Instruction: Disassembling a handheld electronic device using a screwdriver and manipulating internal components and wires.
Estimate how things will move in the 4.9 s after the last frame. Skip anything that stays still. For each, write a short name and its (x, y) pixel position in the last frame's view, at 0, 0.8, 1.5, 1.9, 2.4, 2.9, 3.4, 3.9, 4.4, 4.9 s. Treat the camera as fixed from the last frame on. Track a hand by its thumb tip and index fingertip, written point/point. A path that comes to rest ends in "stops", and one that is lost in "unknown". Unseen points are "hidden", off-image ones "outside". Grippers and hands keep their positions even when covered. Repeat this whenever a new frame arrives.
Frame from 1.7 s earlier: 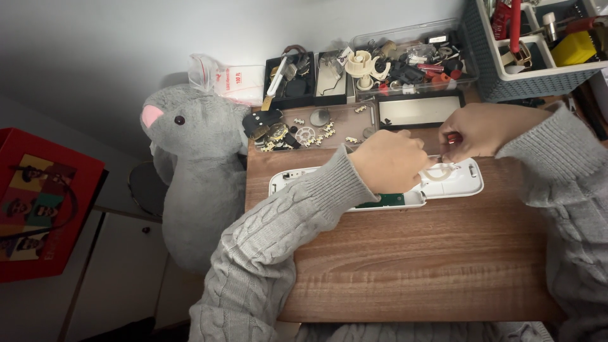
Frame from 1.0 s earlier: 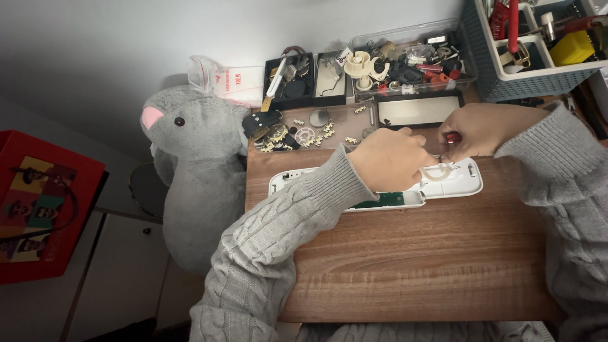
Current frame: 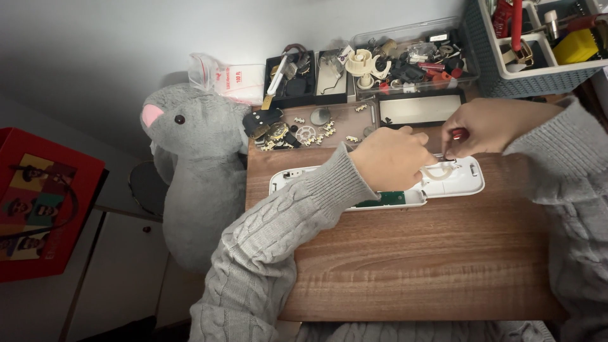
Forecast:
red-handled screwdriver: (459, 135) (453, 138) (454, 134) (454, 133) (458, 125) (468, 118) (461, 119) (453, 125) (450, 127) (461, 131)
left hand: (421, 170)/(429, 168) (421, 172)/(429, 168) (425, 170)/(426, 166) (435, 175)/(439, 160) (443, 173)/(424, 172) (423, 211)/(435, 172) (436, 187)/(435, 179) (416, 188)/(431, 170) (416, 180)/(429, 171) (409, 186)/(434, 170)
right hand: (454, 158)/(452, 162) (446, 162)/(450, 166) (447, 160)/(446, 152) (445, 158)/(446, 154) (454, 149)/(449, 146) (464, 140)/(463, 138) (457, 138)/(461, 141) (452, 143)/(456, 145) (455, 146)/(462, 152) (451, 155)/(456, 162)

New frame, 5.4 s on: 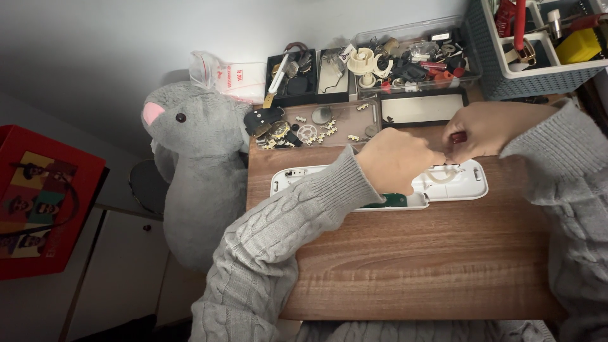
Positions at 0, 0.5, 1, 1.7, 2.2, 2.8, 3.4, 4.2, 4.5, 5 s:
red-handled screwdriver: (458, 137) (455, 139) (455, 136) (451, 132) (451, 133) (453, 133) (452, 133) (457, 130) (457, 128) (474, 99)
left hand: (410, 183)/(439, 167) (410, 183)/(424, 173) (409, 186)/(422, 171) (408, 177)/(417, 165) (407, 176)/(414, 165) (413, 178)/(423, 163) (411, 175)/(419, 168) (445, 151)/(429, 158) (442, 154)/(432, 158) (439, 161)/(430, 158)
right hand: (448, 162)/(449, 163) (448, 165)/(448, 165) (452, 159)/(453, 167) (440, 153)/(444, 158) (439, 157)/(445, 159) (444, 153)/(438, 157) (445, 156)/(439, 156) (438, 154)/(455, 155) (440, 154)/(453, 153) (458, 115)/(446, 118)

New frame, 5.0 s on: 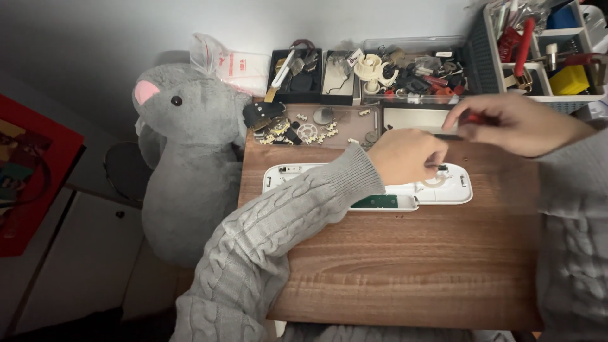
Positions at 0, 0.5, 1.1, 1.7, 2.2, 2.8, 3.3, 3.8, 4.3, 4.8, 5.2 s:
red-handled screwdriver: (478, 119) (483, 91) (471, 108) (464, 137) (467, 157) (467, 168) stops
left hand: (438, 175)/(430, 172) (435, 169)/(433, 172) (429, 162)/(430, 168) (437, 158)/(431, 167) (435, 155)/(430, 165) (438, 155)/(430, 163) (431, 165)/(432, 170) (435, 162)/(429, 168) (438, 162)/(432, 168) (427, 161)/(421, 170) (422, 160)/(422, 169)
right hand: (461, 133)/(448, 134) (472, 89)/(460, 75) (466, 104)/(457, 98) (448, 129)/(444, 125) (451, 150)/(448, 152) (443, 172)/(441, 161) (448, 163)/(443, 159) (453, 163)/(449, 160) (454, 169)/(455, 164) (451, 165)/(446, 158) (455, 168)/(453, 166)

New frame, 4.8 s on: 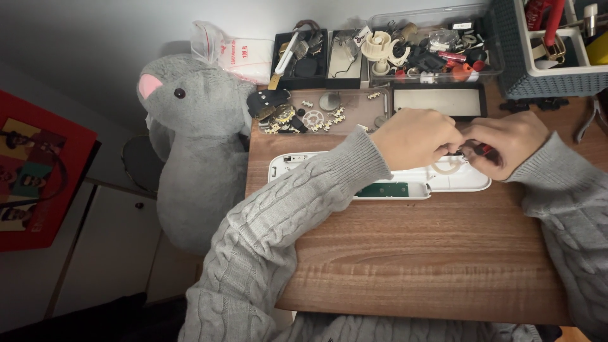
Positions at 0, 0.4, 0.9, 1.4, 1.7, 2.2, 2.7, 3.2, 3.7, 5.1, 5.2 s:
red-handled screwdriver: (485, 150) (484, 152) (483, 153) (519, 117) (545, 96) (514, 114) (516, 114) (505, 117) (500, 117) (482, 104) (481, 104)
left hand: (440, 144)/(433, 154) (435, 143)/(434, 154) (433, 137)/(426, 153) (428, 139)/(427, 152) (446, 148)/(448, 157) (445, 150)/(447, 156) (443, 149)/(446, 156) (444, 151)/(446, 155) (445, 151)/(447, 156) (445, 154)/(439, 152) (443, 156)/(437, 146)
right hand: (467, 148)/(462, 140) (472, 151)/(470, 149) (471, 151)/(458, 145) (517, 121)/(495, 116) (567, 88)/(560, 72) (535, 113)/(527, 93) (537, 113)/(527, 89) (505, 123)/(534, 86) (478, 117)/(537, 84) (464, 110)/(504, 70) (472, 110)/(502, 69)

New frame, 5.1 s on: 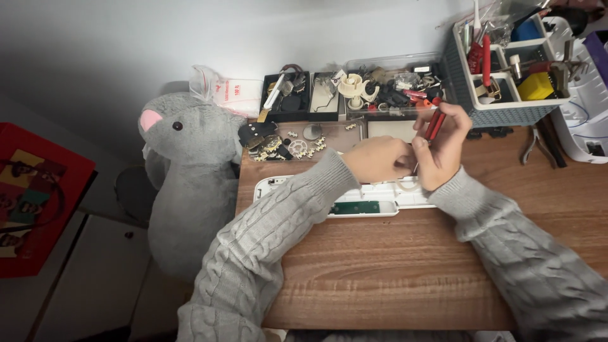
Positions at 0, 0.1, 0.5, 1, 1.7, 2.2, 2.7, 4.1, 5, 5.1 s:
red-handled screwdriver: (431, 131) (430, 131) (419, 128) (415, 125) (419, 126) (420, 128) (399, 135) (420, 135) (419, 129) (420, 128)
left hand: (409, 174)/(406, 172) (407, 175)/(403, 167) (401, 174)/(399, 168) (402, 169)/(399, 167) (399, 169)/(402, 168) (401, 167)/(398, 166) (403, 169)/(389, 169) (366, 195)/(376, 172) (359, 200)/(365, 178) (359, 200)/(364, 180)
right hand: (418, 136)/(444, 104) (423, 136)/(443, 103) (418, 130)/(432, 99) (419, 125)/(429, 101) (424, 126)/(429, 94) (408, 124)/(437, 95) (408, 127)/(409, 108) (399, 134)/(426, 106) (410, 123)/(423, 106) (411, 121)/(424, 104)

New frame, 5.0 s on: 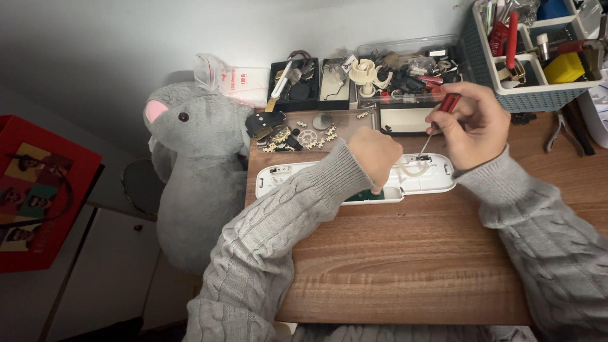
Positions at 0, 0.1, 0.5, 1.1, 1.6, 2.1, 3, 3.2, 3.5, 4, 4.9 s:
red-handled screwdriver: (441, 116) (442, 114) (461, 107) (499, 89) (490, 93) (481, 97) (411, 163) (406, 168) stops
opened white device with green circuit board: (358, 181) (358, 181) (359, 181) (399, 186) (401, 183) (445, 189) stops
left hand: (374, 192)/(379, 169) (374, 192)/(378, 171) (376, 191)/(377, 172) (410, 199)/(432, 161) (383, 194)/(381, 166) (350, 168)/(366, 145) (360, 166)/(362, 161) (338, 163)/(344, 160) (342, 173)/(354, 144) (346, 168)/(351, 165) (360, 173)/(369, 173)
right hand: (431, 109)/(446, 91) (432, 107)/(447, 89) (472, 92)/(483, 76) (520, 65)/(538, 52) (512, 68)/(525, 55) (492, 94)/(498, 75) (400, 169)/(377, 165) (401, 166)/(368, 172) (396, 170)/(368, 174) (395, 174)/(378, 174) (390, 178)/(374, 175)

